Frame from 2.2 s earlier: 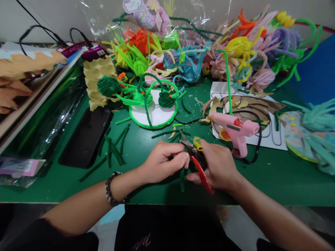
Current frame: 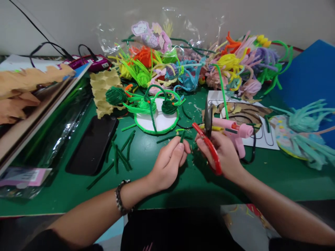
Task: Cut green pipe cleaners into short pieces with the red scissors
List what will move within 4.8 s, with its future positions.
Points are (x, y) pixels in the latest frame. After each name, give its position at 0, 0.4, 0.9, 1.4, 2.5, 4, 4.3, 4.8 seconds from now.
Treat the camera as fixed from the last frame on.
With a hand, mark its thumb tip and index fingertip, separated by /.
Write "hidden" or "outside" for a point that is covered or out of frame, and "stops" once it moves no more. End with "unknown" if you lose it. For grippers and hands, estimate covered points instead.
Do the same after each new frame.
red and yellow handled scissors: (208, 134) (197, 140) (196, 144) (193, 143) (193, 143) (193, 143) (194, 144) (195, 145)
short dark green pipe cleaner: (182, 139) (182, 141) (188, 148) (185, 145) (187, 146) stops
left hand: (186, 142)/(188, 154) (186, 143)/(186, 157) (193, 150)/(190, 166) (190, 148)/(189, 163) (191, 148)/(189, 163) (192, 148)/(187, 164) stops
right hand: (194, 139)/(201, 144) (194, 149)/(203, 150) (191, 152)/(201, 152) (191, 154)/(200, 151) (194, 151)/(199, 148) (192, 153)/(199, 151) (194, 151)/(198, 150) (189, 160)/(198, 150)

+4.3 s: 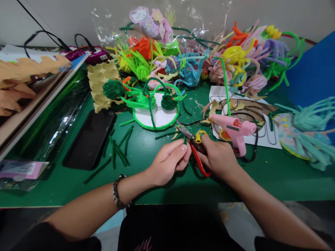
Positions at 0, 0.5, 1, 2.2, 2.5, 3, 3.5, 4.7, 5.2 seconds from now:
red and yellow handled scissors: (193, 141) (195, 142) (197, 143) (199, 144) (199, 145) (200, 146) (199, 145) (195, 140) (195, 142)
left hand: (189, 144)/(185, 160) (191, 145)/(185, 161) (191, 144)/(186, 159) (188, 140)/(192, 147) (189, 140)/(192, 145) (187, 138)/(192, 144) (187, 137)/(193, 142) (187, 139)/(184, 157) (189, 140)/(187, 158)
right hand: (192, 148)/(197, 147) (187, 157)/(197, 147) (189, 161)/(200, 150) (190, 172)/(193, 144) (192, 172)/(194, 147) (194, 171)/(199, 154) (193, 161)/(199, 154) (188, 153)/(203, 146) (188, 155)/(202, 148)

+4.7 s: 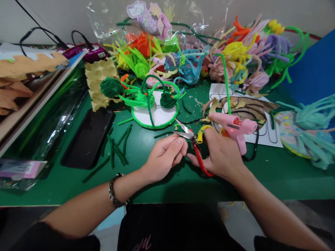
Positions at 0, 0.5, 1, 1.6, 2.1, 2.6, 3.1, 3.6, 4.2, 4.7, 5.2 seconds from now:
red and yellow handled scissors: (194, 139) (194, 140) (193, 142) (194, 143) (194, 142) (194, 142) (194, 142) (201, 140) (195, 143) stops
right hand: (187, 152)/(202, 145) (187, 154)/(202, 147) (188, 154)/(203, 150) (186, 159)/(201, 149) (186, 156)/(203, 149) (187, 155)/(203, 150) (188, 155)/(203, 152) (192, 153)/(204, 149) (187, 161)/(201, 148) (186, 159)/(201, 149) (187, 160)/(198, 145)

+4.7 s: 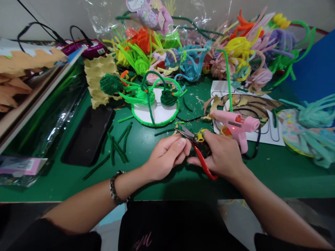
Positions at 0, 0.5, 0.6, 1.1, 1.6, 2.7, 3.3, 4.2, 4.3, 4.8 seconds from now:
red and yellow handled scissors: (195, 140) (194, 140) (195, 140) (198, 139) (195, 140) (195, 142) (196, 142) (195, 141) (195, 141) (212, 126)
short dark green pipe cleaner: (185, 137) (185, 138) (186, 138) (184, 135) (185, 138) (187, 139) (185, 138) (186, 138) (184, 135) (196, 142)
left hand: (187, 138)/(187, 156) (189, 140)/(188, 157) (188, 139)/(188, 157) (188, 138)/(187, 155) (187, 139)/(187, 156) (188, 139)/(182, 158) (188, 139)/(183, 157) (187, 137)/(184, 155) (187, 137)/(184, 155) (198, 149)/(195, 165)
right hand: (187, 157)/(202, 147) (188, 158)/(199, 143) (188, 158)/(199, 144) (189, 153)/(201, 144) (187, 153)/(201, 146) (188, 152)/(204, 150) (188, 160)/(201, 148) (189, 151)/(204, 150) (190, 149)/(204, 151) (197, 141)/(195, 143)

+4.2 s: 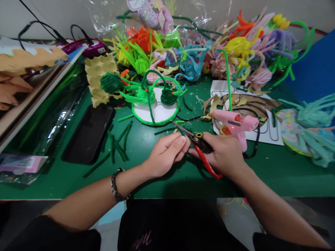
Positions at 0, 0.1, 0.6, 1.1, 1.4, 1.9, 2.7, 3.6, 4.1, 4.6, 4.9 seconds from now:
red and yellow handled scissors: (195, 139) (195, 139) (211, 124) (214, 128) (214, 129) (222, 128) (214, 132) (197, 136) (197, 138) (206, 136) (196, 137)
short dark green pipe cleaner: (185, 136) (184, 134) (195, 141) (196, 143) (196, 144) (198, 146) (182, 135) (183, 136) (185, 137) (183, 131) (188, 138)
left hand: (187, 135)/(184, 153) (187, 135)/(183, 153) (198, 147)/(194, 163) (198, 147)/(194, 159) (195, 146)/(193, 147) (199, 146)/(196, 157) (186, 131)/(190, 144) (187, 139)/(187, 153) (189, 140)/(187, 155) (187, 137)/(186, 151) (189, 142)/(187, 155)
right hand: (189, 149)/(204, 148) (189, 147)/(203, 149) (196, 139)/(194, 141) (196, 143)/(199, 147) (193, 141)/(203, 147) (199, 142)/(197, 141) (197, 143)/(203, 137) (196, 142)/(205, 143) (201, 139)/(207, 145) (191, 150)/(202, 142) (185, 157)/(196, 139)

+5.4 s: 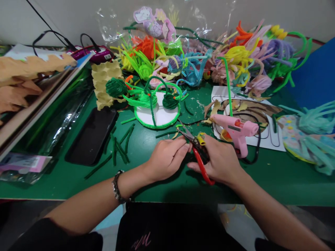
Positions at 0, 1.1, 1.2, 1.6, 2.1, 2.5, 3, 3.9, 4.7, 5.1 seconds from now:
red and yellow handled scissors: (195, 143) (196, 145) (196, 145) (199, 146) (199, 144) (199, 145) (198, 149) (204, 142) (203, 146) (206, 142)
short dark green pipe cleaner: (188, 142) (187, 140) (187, 139) (189, 140) (189, 139) (188, 140) (190, 143) (188, 140) (185, 134) (186, 134)
left hand: (187, 145)/(184, 159) (187, 144)/(187, 156) (187, 144)/(187, 156) (189, 148)/(190, 161) (188, 146)/(187, 160) (187, 147)/(186, 161) (189, 151)/(186, 164) (188, 148)/(185, 161) (187, 137)/(186, 143) (185, 137)/(194, 141)
right hand: (187, 161)/(198, 149) (190, 157)/(198, 155) (190, 163)/(197, 155) (197, 171)/(198, 157) (194, 161)/(200, 159) (204, 176)/(203, 160) (199, 177)/(203, 161) (200, 164)/(205, 156) (194, 159)/(201, 154) (196, 153)/(200, 151)

